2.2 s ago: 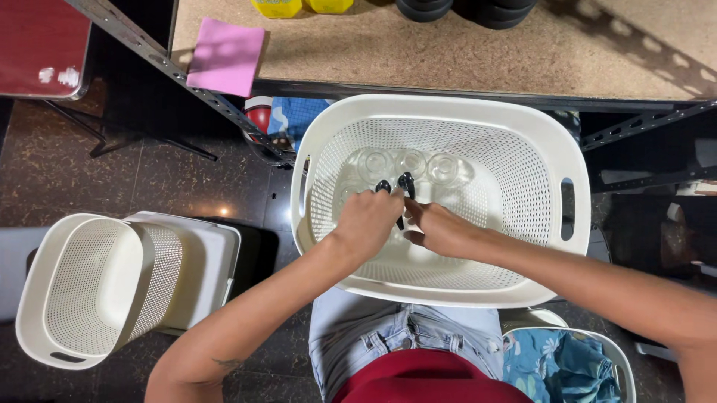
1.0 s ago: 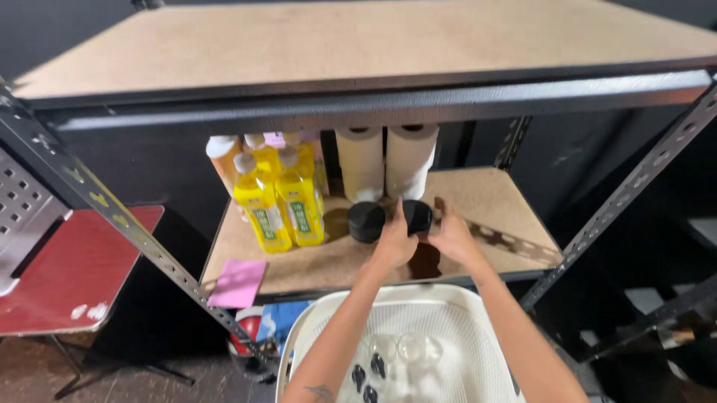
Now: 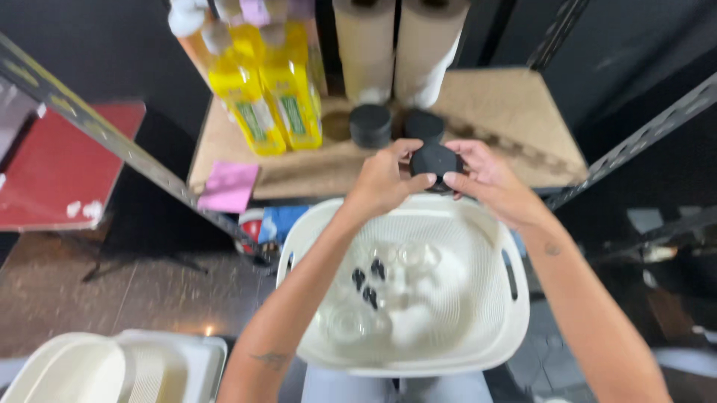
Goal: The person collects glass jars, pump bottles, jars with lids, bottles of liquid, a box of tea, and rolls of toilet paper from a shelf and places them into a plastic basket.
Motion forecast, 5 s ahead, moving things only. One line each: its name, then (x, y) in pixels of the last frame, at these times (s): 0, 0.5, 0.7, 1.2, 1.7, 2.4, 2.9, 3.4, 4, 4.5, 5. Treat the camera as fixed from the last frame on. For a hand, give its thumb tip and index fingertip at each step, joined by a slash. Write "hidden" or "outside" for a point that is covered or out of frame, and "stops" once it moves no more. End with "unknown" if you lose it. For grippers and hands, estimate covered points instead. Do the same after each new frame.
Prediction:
round jar with black lid: (435, 166) (415, 302) (405, 322) (393, 320) (389, 328) (389, 328) (389, 328) (389, 328) hidden hidden hidden
round jar with black lid: (423, 124) (423, 124) (423, 124) (423, 124) (423, 124) (421, 123) (429, 126) (421, 288) (400, 338) (379, 321) (388, 328)
left hand: (433, 182)/(420, 146) (403, 288)/(399, 281) (399, 309)/(394, 313) (398, 350)/(402, 351) (415, 234)/(428, 233) (413, 132)/(398, 112) (419, 131)/(409, 111) (413, 280)/(411, 268) (401, 321)/(395, 314) (387, 323)/(383, 317) (421, 259)/(426, 275)
right hand: (444, 180)/(446, 145) (411, 300)/(407, 281) (408, 313)/(402, 299) (401, 325)/(395, 322) (436, 214)/(421, 222) (430, 130)/(436, 128) (446, 131)/(451, 119) (432, 287)/(424, 278) (407, 329)/(399, 323) (410, 327)/(408, 327) (426, 269)/(426, 274)

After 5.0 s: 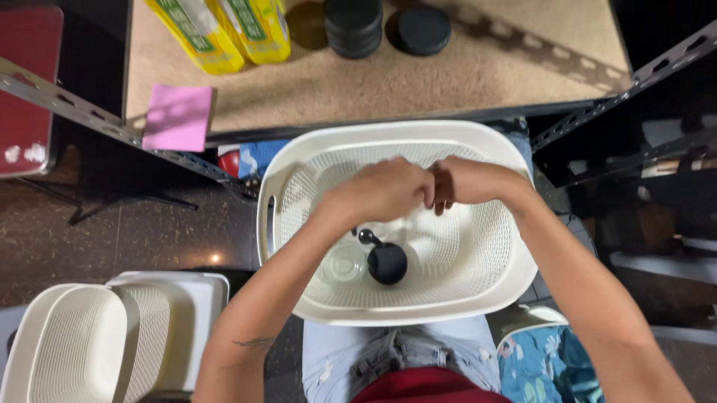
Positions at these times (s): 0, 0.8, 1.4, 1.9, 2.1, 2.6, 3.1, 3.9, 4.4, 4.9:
round jar with black lid: (423, 30) (426, 23) (446, 71) (428, 244) (423, 260) (394, 276) (392, 274) (378, 281) stops
round jar with black lid: (352, 12) (352, 12) (352, 12) (352, 12) (352, 12) (352, 12) (352, 12) (352, 12) (350, 23) (371, 46)
left hand: (423, 191)/(427, 209) (423, 44)/(402, 8) (432, 61)/(422, 58) (417, 227)/(413, 216) (409, 248)/(402, 248) (400, 256)/(397, 254) (400, 257)/(397, 260) (339, 49)/outside (345, 44)/outside (362, 85)/(332, 19)
right hand: (426, 200)/(427, 205) (444, 32)/(450, 19) (451, 63)/(449, 56) (437, 235)/(433, 226) (424, 255)/(433, 253) (410, 265)/(419, 268) (412, 252)/(414, 261) (388, 35)/(393, 15) (376, 23)/(380, 12) (395, 51)/(399, 16)

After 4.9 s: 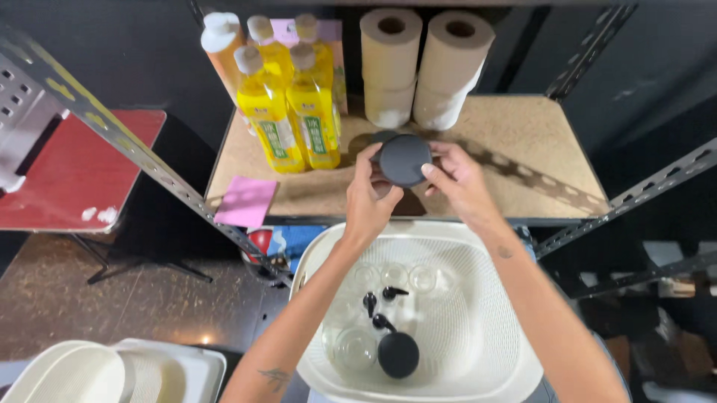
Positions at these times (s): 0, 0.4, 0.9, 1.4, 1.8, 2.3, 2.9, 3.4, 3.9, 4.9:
round jar with black lid: (404, 160) (445, 268) (452, 336) (439, 362) stops
round jar with black lid: (390, 154) (390, 154) (390, 154) (390, 154) (390, 154) (390, 154) (387, 147) (397, 149) (445, 260) (438, 365)
left hand: (397, 186)/(380, 142) (436, 267)/(434, 249) (461, 328)/(428, 297) (436, 349)/(433, 321) (434, 336)/(441, 338) (382, 174)/(386, 177) (382, 160)/(365, 141) (388, 166)/(373, 131) (444, 246)/(436, 223) (433, 345)/(427, 328)
right hand: (423, 166)/(427, 143) (453, 271)/(440, 255) (453, 332)/(449, 319) (452, 350)/(448, 343) (446, 338)/(451, 325) (416, 204)/(413, 200) (381, 164)/(401, 141) (401, 164)/(415, 132) (446, 253)/(440, 243) (448, 352)/(458, 358)

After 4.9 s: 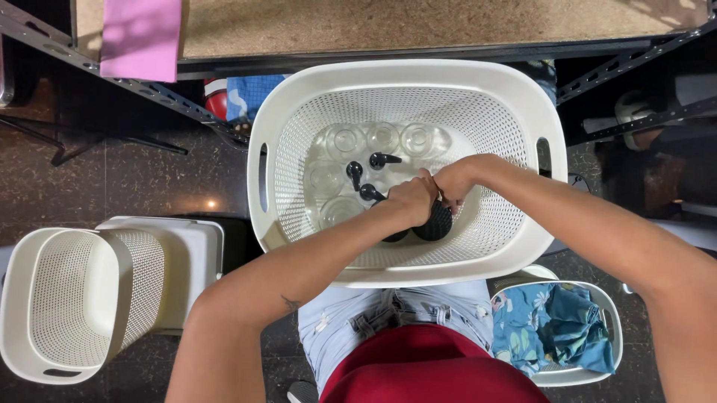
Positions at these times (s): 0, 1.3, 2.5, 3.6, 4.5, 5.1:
round jar with black lid: hidden outside (429, 37) (435, 223) (433, 224) (434, 231)
left hand: (427, 202)/(422, 186) outside (425, 19)/(412, 7) (428, 215)/(420, 207) (424, 226)/(421, 207) (461, 232)/(434, 238)
right hand: (443, 208)/(453, 213) outside (442, 24)/outside (443, 209)/(429, 190) (443, 226)/(436, 204) (443, 189)/(447, 197)

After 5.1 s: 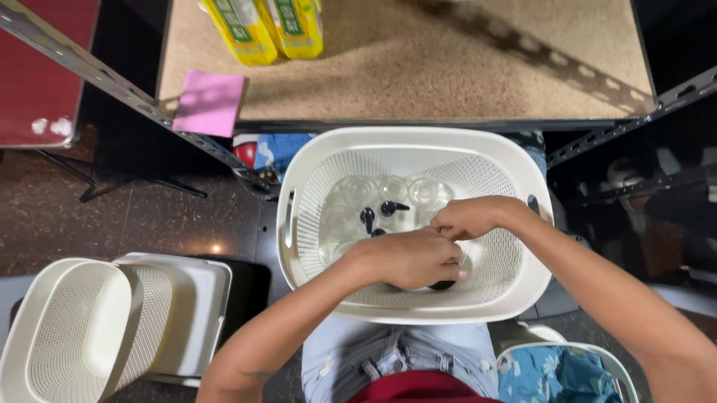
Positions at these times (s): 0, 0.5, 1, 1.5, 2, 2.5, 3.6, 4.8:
yellow drink bottle with white cap: (295, 22) (295, 22) outside outside (485, 138) (474, 197) (458, 191) (458, 191)
large white perforated plastic basket: (414, 225) (414, 225) (414, 225) (414, 225) (414, 225) (414, 225) (414, 225) (417, 241)
left hand: (463, 273)/(439, 278) (265, 43)/outside (293, 35)/outside (300, 51)/outside (481, 166)/(469, 80) (455, 219)/(464, 177) (398, 123)/(413, 96) (294, 193)/(294, 199)
right hand: (447, 237)/(450, 245) (347, 49)/(339, 12) (284, 5)/outside (276, 36)/outside (467, 166)/(501, 100) (474, 224)/(473, 178) (511, 163)/(502, 117) (534, 189)/(536, 186)

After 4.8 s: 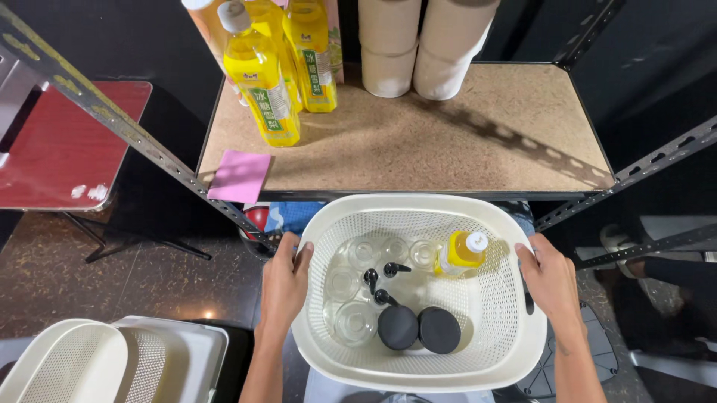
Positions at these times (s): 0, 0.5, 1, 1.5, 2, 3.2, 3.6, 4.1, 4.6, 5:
yellow drink bottle with white cap: (261, 87) (261, 87) (261, 87) (259, 85) (270, 92) (485, 280) (480, 280) (472, 282) (472, 282) hidden
large white perforated plastic basket: (419, 292) (415, 285) (410, 270) stops
left hand: (306, 249)/(306, 254) (302, 244)/(295, 260) (247, 188)/(251, 176) (243, 78)/(212, 24) (268, 97)/(233, 42) (470, 297)/(471, 259) (467, 296)/(466, 265) (447, 244)/(451, 234) (305, 64)/(277, 24) (305, 58)/(279, 13)
right hand: (524, 248)/(526, 246) (517, 242)/(521, 251) (512, 185)/(513, 174) (278, 97)/(287, 47) (267, 100)/(285, 52) (485, 300)/(479, 259) (489, 295)/(483, 261) (492, 245)/(508, 200) (337, 81)/(341, 23) (292, 65)/outside

